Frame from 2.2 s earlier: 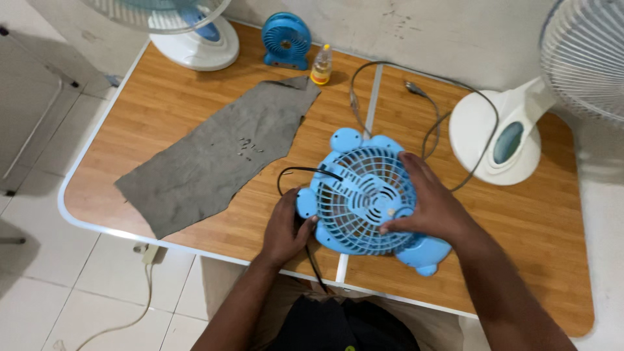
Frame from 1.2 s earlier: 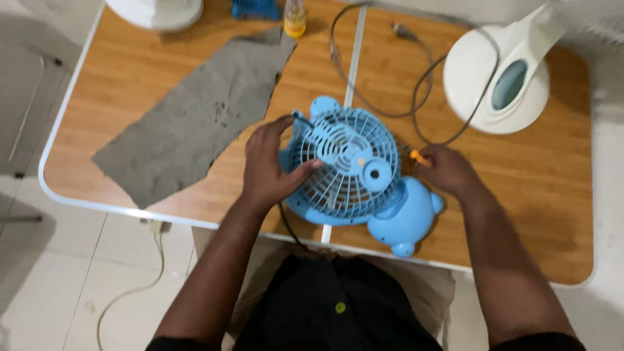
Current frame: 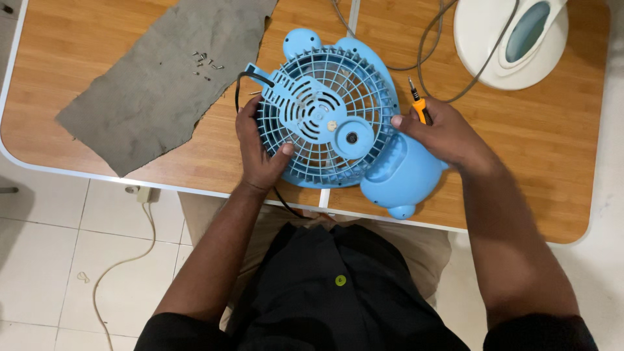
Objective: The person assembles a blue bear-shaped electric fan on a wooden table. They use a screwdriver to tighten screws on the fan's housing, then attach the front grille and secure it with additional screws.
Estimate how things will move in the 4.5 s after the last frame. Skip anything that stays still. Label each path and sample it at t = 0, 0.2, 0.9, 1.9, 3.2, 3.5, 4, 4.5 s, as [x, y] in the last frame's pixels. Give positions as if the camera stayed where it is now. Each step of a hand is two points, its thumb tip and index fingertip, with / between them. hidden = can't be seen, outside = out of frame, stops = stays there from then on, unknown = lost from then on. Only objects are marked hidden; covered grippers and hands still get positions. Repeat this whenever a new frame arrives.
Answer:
blue bear-shaped fan: [336, 125] [332, 125] [324, 120] [324, 119] [329, 120] [339, 118] [334, 115] [339, 117]
orange and black screwdriver: [420, 106] [420, 104] [437, 106] [432, 98] [422, 80] [409, 62] [401, 57] [408, 63]
left hand: [291, 143]/[258, 97] [280, 145]/[253, 99] [263, 154]/[242, 107] [270, 158]/[246, 109] [286, 168]/[246, 116] [310, 181]/[269, 120] [301, 175]/[266, 114] [305, 174]/[275, 118]
right hand: [395, 122]/[411, 127] [393, 119]/[410, 126] [428, 87]/[415, 109] [425, 93]/[414, 108] [401, 101]/[416, 106] [398, 71]/[399, 93] [392, 67]/[403, 90] [397, 71]/[400, 90]

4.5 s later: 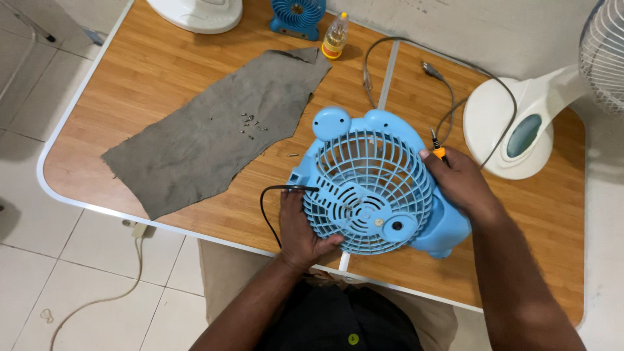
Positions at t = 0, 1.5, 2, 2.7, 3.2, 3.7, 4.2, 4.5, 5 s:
blue bear-shaped fan: [372, 187] [365, 209] [367, 205] [376, 207] [368, 216] [372, 221] [372, 224] [375, 216] [374, 211]
orange and black screwdriver: [440, 152] [430, 172] [431, 169] [410, 145] [345, 155] [335, 157] [339, 159] [338, 149] [322, 150]
left hand: [344, 240]/[314, 182] [310, 149]/[316, 139] [320, 147]/[324, 138] [324, 148]/[329, 141] [324, 154]/[324, 143] [332, 158]/[324, 144] [332, 160]/[321, 147] [326, 156]/[316, 144] [325, 165]/[319, 149]
right hand: [423, 153]/[422, 168] [418, 175]/[414, 185] [420, 170]/[414, 180] [420, 159]/[418, 152] [345, 165]/[358, 154] [347, 166]/[352, 160] [344, 170]/[348, 150] [332, 158]/[343, 138] [321, 142]/[335, 135]

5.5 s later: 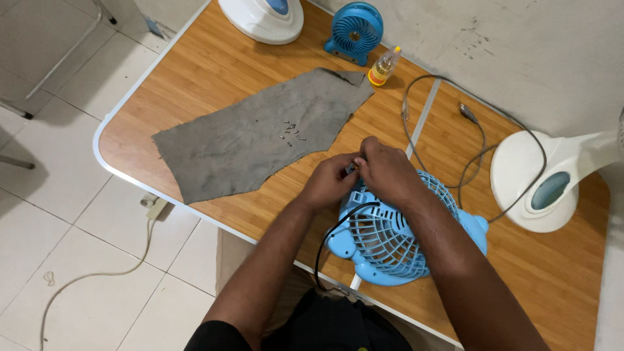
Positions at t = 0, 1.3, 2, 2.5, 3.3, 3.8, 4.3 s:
orange and black screwdriver: [355, 166] [370, 156] [368, 157] [367, 160] [368, 160] [369, 154] [371, 153]
right hand: [356, 159]/[365, 154] [361, 160]/[370, 150] [358, 167]/[366, 138] [365, 167]/[362, 148] [363, 160]/[366, 147] [368, 158]/[368, 141] [366, 159]/[368, 140]

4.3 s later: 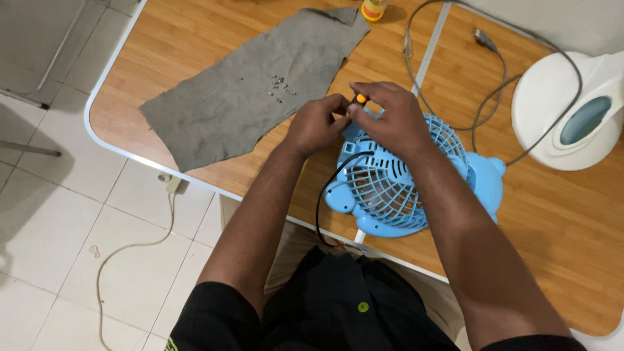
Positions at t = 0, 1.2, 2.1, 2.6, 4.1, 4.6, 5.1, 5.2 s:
orange and black screwdriver: [358, 101] [355, 109] [352, 105] [355, 106] [349, 105] [349, 114] [357, 102] [355, 103]
left hand: [353, 119]/[348, 108] [352, 122]/[352, 108] [343, 136]/[340, 113] [343, 136]/[339, 116] [343, 136]/[342, 116] [346, 134]/[343, 114] [351, 121]/[351, 108] [354, 122]/[351, 107]
right hand: [352, 109]/[353, 86] [354, 113]/[350, 88] [352, 110]/[350, 77] [353, 109]/[349, 75] [344, 116]/[344, 86] [353, 113]/[359, 106] [353, 111]/[375, 100] [350, 112]/[366, 105]

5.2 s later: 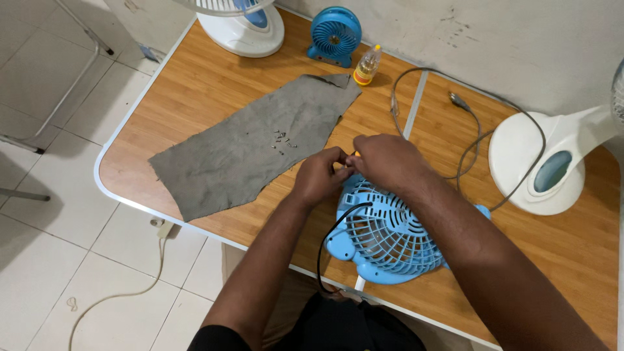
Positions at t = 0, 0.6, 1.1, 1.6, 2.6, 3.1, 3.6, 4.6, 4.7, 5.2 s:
blue bear-shaped fan: [393, 229] [392, 232] [391, 231] [391, 232] [395, 221] [404, 224] [414, 227] [410, 220] [411, 218] [412, 228]
orange and black screwdriver: [355, 155] [348, 161] [347, 166] [348, 167] [295, 164] [298, 173] [297, 209] stops
left hand: [352, 171]/[349, 158] [349, 172]/[347, 161] [354, 171]/[349, 160] [348, 176]/[348, 157] [294, 172]/[282, 159] [299, 184]/[290, 166] [354, 263]/[333, 228] [350, 256]/[333, 217] [350, 258]/[334, 217] [332, 241]/[324, 234]
right hand: [350, 162]/[363, 157] [350, 173]/[361, 158] [353, 160]/[361, 152] [357, 164]/[344, 157] [377, 266]/[402, 170] [381, 267]/[398, 181] [381, 263]/[359, 222] [371, 239]/[367, 216] [379, 251]/[371, 221] [379, 265]/[367, 226]

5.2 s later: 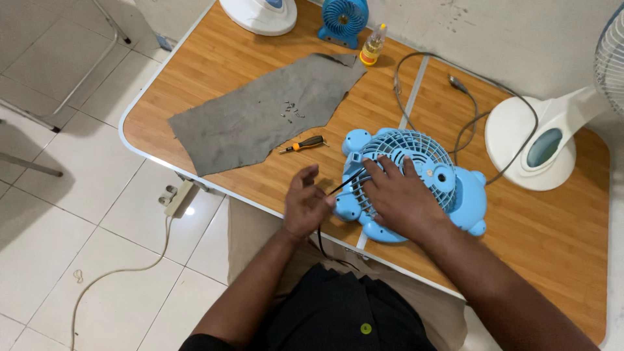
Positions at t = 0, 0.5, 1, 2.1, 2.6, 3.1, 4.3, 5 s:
blue bear-shaped fan: [409, 183] [405, 187] [406, 154] [426, 154] [432, 153] [437, 150] [462, 163] [470, 141]
blue bear-faced front grille: hidden hidden hidden hidden [412, 130] [400, 133] [434, 116] [442, 115]
left hand: [335, 199]/[328, 195] [351, 142]/[357, 160] [370, 144]/[354, 119] [386, 190]/[384, 131] [374, 175]/[397, 132] [375, 174]/[394, 130] [420, 176]/[448, 143] [446, 174]/[484, 142]
right hand: [378, 219]/[369, 183] [416, 147]/[442, 161] [429, 161]/[455, 130] [383, 187]/[416, 140] [384, 187]/[415, 142] [392, 189]/[425, 144] [446, 205]/[487, 173] [455, 177]/[488, 134]

